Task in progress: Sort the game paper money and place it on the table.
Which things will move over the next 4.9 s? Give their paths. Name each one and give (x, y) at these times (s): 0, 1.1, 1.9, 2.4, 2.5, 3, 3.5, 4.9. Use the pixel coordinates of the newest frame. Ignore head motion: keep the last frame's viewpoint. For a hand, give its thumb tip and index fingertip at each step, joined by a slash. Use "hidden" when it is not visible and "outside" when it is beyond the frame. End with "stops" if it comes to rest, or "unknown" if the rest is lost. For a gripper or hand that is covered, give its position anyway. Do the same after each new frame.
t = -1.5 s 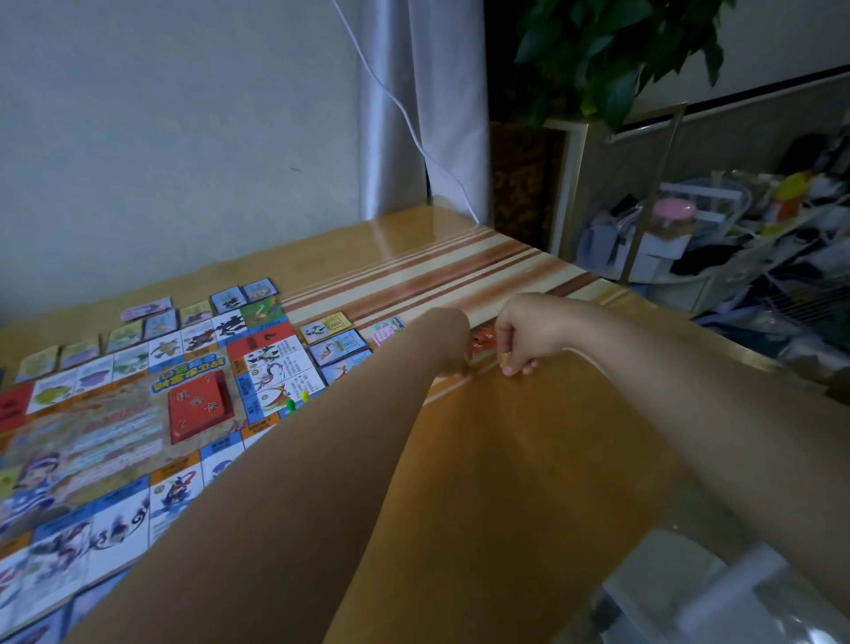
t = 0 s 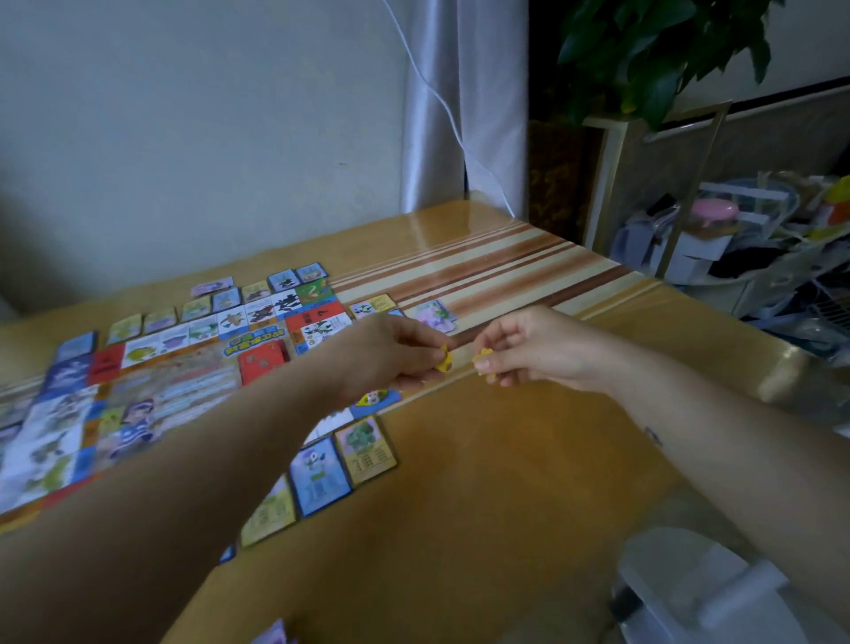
yellow star token: (445, 361) outside stops
yellow star token: hidden hidden (427, 282) (446, 312) stops
yellow star token: hidden hidden hidden (319, 309) (303, 307) (238, 286) (193, 272) hidden
bunch of yellow star tokens: (483, 356) (308, 506) (338, 369) hidden hidden hidden (44, 333) outside
left hand: (443, 353)/(452, 348) (282, 489)/(351, 498) (335, 367)/(362, 352) (327, 315)/(342, 308) (313, 313)/(326, 309) (152, 302)/(165, 301) (49, 323)/(53, 302) outside
right hand: (474, 369)/(469, 357) (274, 555)/(288, 523) (420, 295)/(425, 286) (416, 269)/(416, 265) (349, 260)/(347, 260) (158, 314)/(147, 310) (204, 273)/(198, 277) outside

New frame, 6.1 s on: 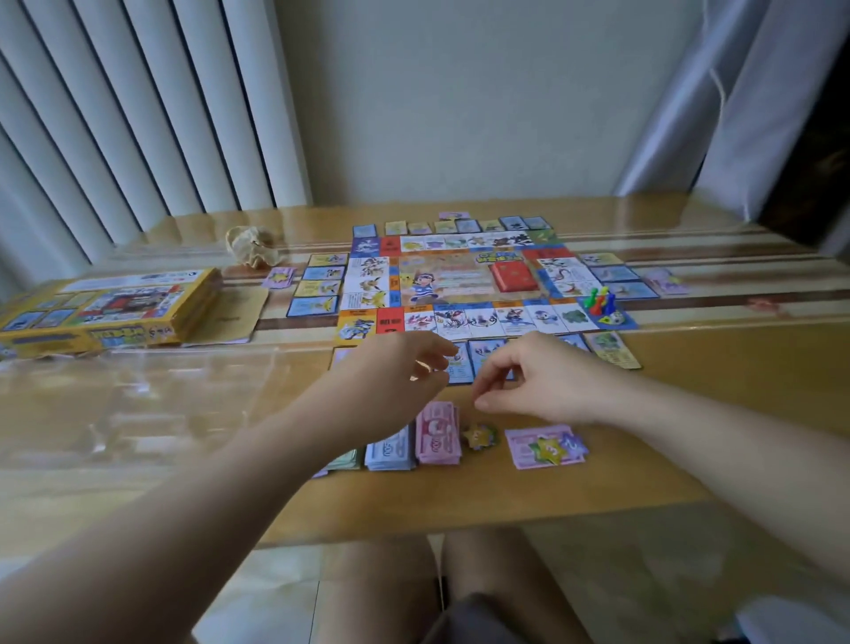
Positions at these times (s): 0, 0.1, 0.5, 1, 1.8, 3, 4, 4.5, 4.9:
bunch of red star tokens: (766, 307) (766, 307) (766, 307) (766, 307) (757, 298) (772, 295) (676, 286) (606, 324) (564, 356)
red star token: hidden hidden hidden hidden hidden hidden (604, 364) (531, 453) (531, 453)
left hand: (448, 365)/(463, 344) (472, 357)/(488, 339) (674, 333)/(685, 325) (705, 315)/(714, 322) (755, 308)/(744, 302) (758, 308)/(740, 301) (624, 359)/(624, 354) (546, 414)/(554, 411) (550, 326)/(600, 343)
right hand: (469, 402)/(468, 401) (493, 376)/(492, 374) (697, 329)/(696, 327) (790, 311)/(764, 281) (764, 311)/(749, 302) (767, 310)/(755, 302) (648, 298)/(652, 287) (582, 339)/(578, 320) (544, 382)/(555, 350)

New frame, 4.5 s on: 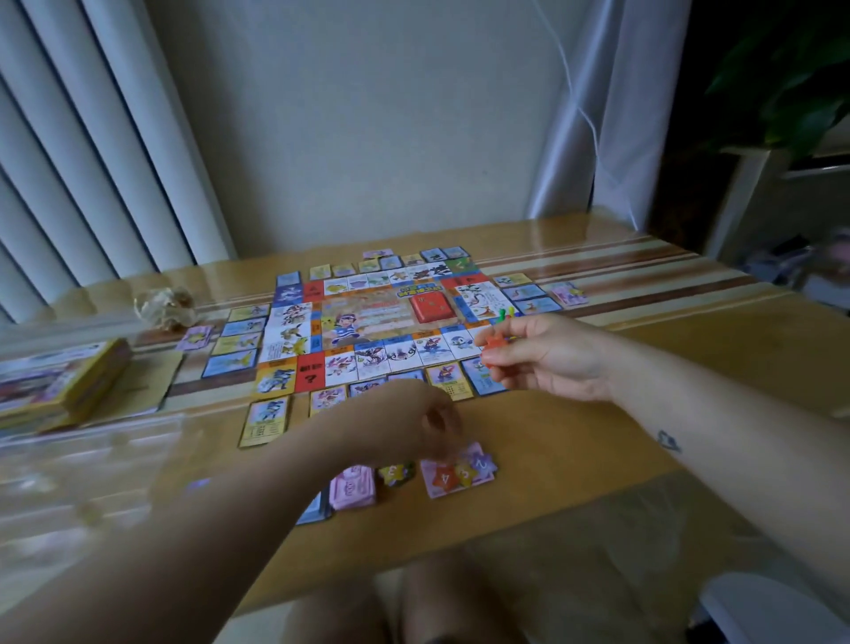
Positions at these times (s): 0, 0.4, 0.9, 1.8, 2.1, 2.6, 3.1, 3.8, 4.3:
bunch of red star tokens: (494, 345) (454, 381) (448, 392) (456, 310) (466, 285) hidden hidden hidden hidden
red star token: hidden hidden hidden hidden (535, 251) (573, 294) stops
red star token: hidden hidden hidden hidden hidden (482, 279) (404, 263) (377, 251) hidden
left hand: (455, 438)/(464, 434) (443, 354)/(489, 364) (454, 384)/(487, 378) (461, 307)/(479, 304) (474, 277)/(488, 279) (481, 270)/(492, 261) (401, 254)/(407, 254) (293, 268)/(299, 259) (266, 263)/(271, 264)
right hand: (479, 362)/(472, 344) (443, 408)/(447, 377) (438, 405)/(434, 376) (446, 294)/(463, 308) (522, 251)/(522, 254) (558, 250)/(559, 251) (398, 250)/(398, 251) (375, 238)/(376, 241) (250, 261)/(249, 265)

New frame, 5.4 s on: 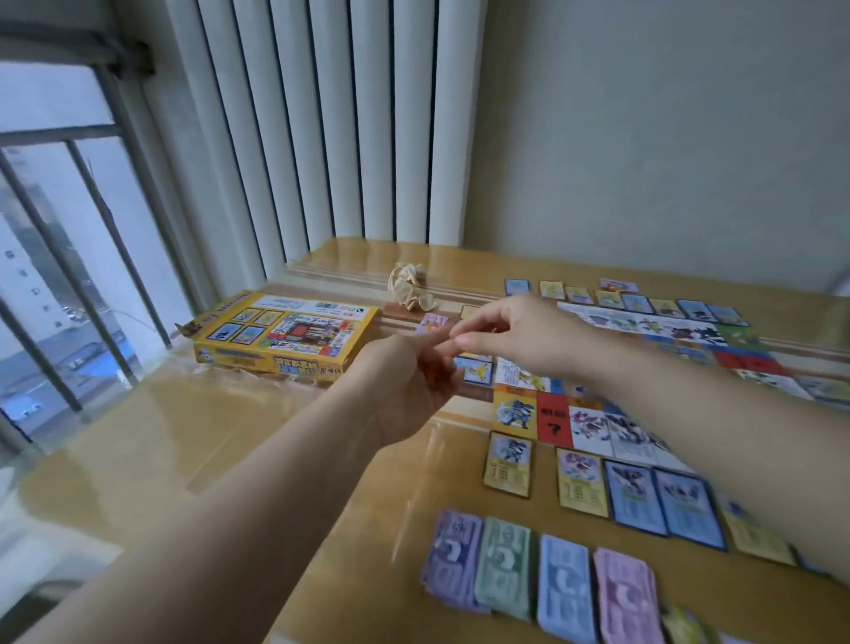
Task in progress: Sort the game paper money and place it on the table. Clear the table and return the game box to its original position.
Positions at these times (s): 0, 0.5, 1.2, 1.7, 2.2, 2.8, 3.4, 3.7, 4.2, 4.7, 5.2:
clear plastic tray: (272, 445) (272, 445) (272, 445) (272, 445) (272, 445) (231, 449) (227, 460) (231, 458) (238, 460) stops
yellow instruction sheet: (385, 358) (385, 358) (385, 358) (385, 358) (385, 358) (385, 358) (366, 363) (366, 360) (304, 346) (235, 460) (200, 460)
bunch of red star tokens: (445, 378) (524, 462) (687, 637) (682, 630) (682, 630) (682, 630) (682, 630) (682, 630) (682, 630) hidden hidden
left hand: (443, 356)/(467, 331) (627, 430)/(603, 366) (657, 643)/(648, 568) (563, 574)/(570, 516) (357, 552)/(363, 497) (268, 520)/(270, 505) (267, 526)/(266, 511) (268, 521)/(267, 507) (206, 379)/(225, 351) (211, 436)/(221, 425) (206, 346)/(198, 317)
right hand: (450, 338)/(442, 341) (595, 461)/(602, 483) (669, 612)/(682, 625) (584, 536)/(585, 538) (386, 450)/(394, 407) (358, 405)/(384, 358) (380, 381)/(394, 388) (391, 366)/(394, 376) (368, 339)/(354, 345) (284, 418)/(271, 420) (333, 339)/(362, 313)

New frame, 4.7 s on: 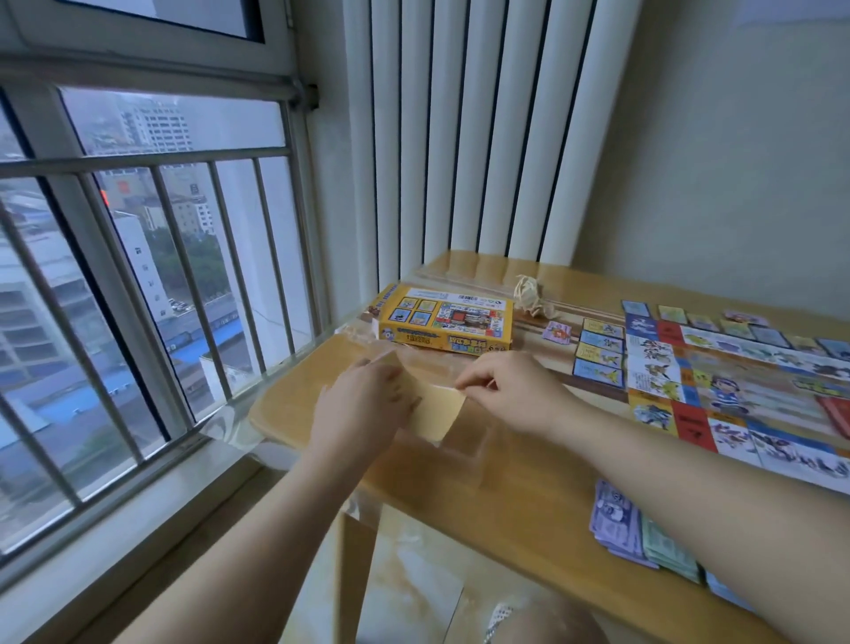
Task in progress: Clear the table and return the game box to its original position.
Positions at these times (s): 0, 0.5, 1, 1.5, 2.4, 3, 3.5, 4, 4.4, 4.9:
yellow game box: (446, 320) (449, 317) (453, 312) (466, 267) (433, 280) (447, 307) (439, 299) (424, 288) stops
clear plastic tray: (418, 432) (418, 432) (418, 432) (418, 432) (418, 432) (418, 432) (418, 432) (411, 411) (412, 410) (415, 420)
yellow instruction sheet: (428, 408) (409, 400) (409, 400) (409, 400) (409, 400) (409, 400) (409, 400) (409, 400) (409, 400) (416, 400)
left hand: (404, 388)/(407, 382) (390, 320)/(380, 298) (384, 298)/(379, 282) (389, 235)/(403, 211) (362, 262)/(371, 230) (392, 296)/(386, 291) (377, 300)/(398, 271) (364, 292)/(382, 262) stops
right hand: (465, 382)/(450, 384) (493, 327)/(511, 311) (500, 317)/(502, 316) (541, 259)/(532, 259) (474, 273)/(475, 256) (497, 291)/(488, 297) (454, 376)/(495, 335) (396, 441)/(401, 359) (404, 434)/(416, 362) (430, 475)/(434, 371)

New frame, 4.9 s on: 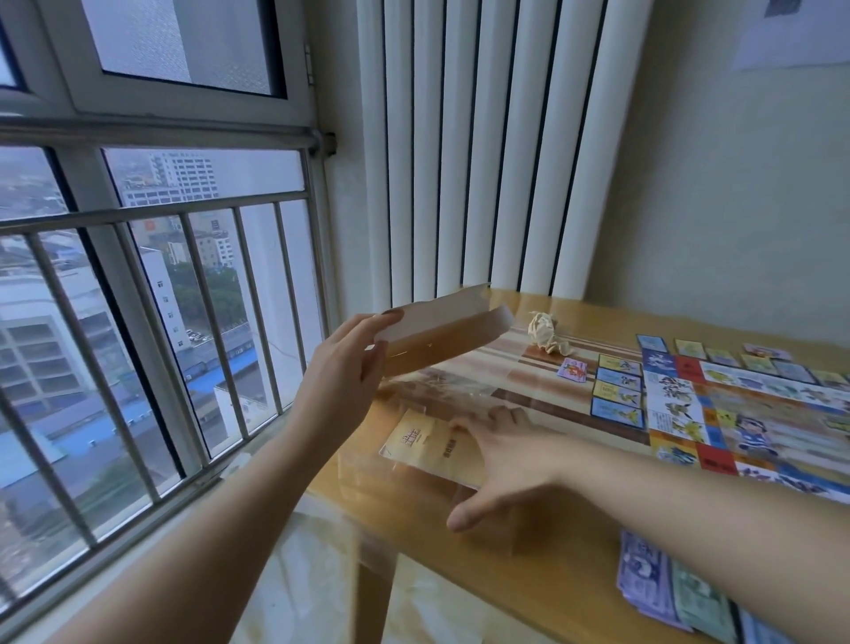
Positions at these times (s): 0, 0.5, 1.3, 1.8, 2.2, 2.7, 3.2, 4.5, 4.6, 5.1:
yellow game box: (442, 332) (464, 359) (441, 381) (440, 379) (442, 382) (449, 387) (459, 393) (487, 367) (498, 362) (555, 368)
clear plastic tray: (432, 465) (571, 454) (560, 432) (563, 433) (563, 437) (572, 435) (582, 437) hidden hidden hidden
yellow instruction sheet: (433, 446) (594, 433) (573, 405) (581, 415) (582, 410) (595, 408) (596, 418) hidden hidden hidden
left hand: (382, 341)/(397, 311) (421, 372)/(441, 333) (443, 411)/(476, 357) (462, 435)/(501, 367) (477, 451)/(518, 369) (486, 449)/(530, 373) (500, 452)/(532, 407) (534, 448)/(600, 357) (530, 428)/(594, 328) (538, 400)/(547, 333)
right hand: (448, 525)/(449, 413) (637, 551)/(578, 402) (599, 476)/(580, 396) (599, 488)/(572, 379) (594, 481)/(569, 399) (602, 477)/(573, 382) (585, 474)/(565, 395) (542, 397)/(543, 339) (562, 377)/(570, 335) (628, 341)/(598, 338)

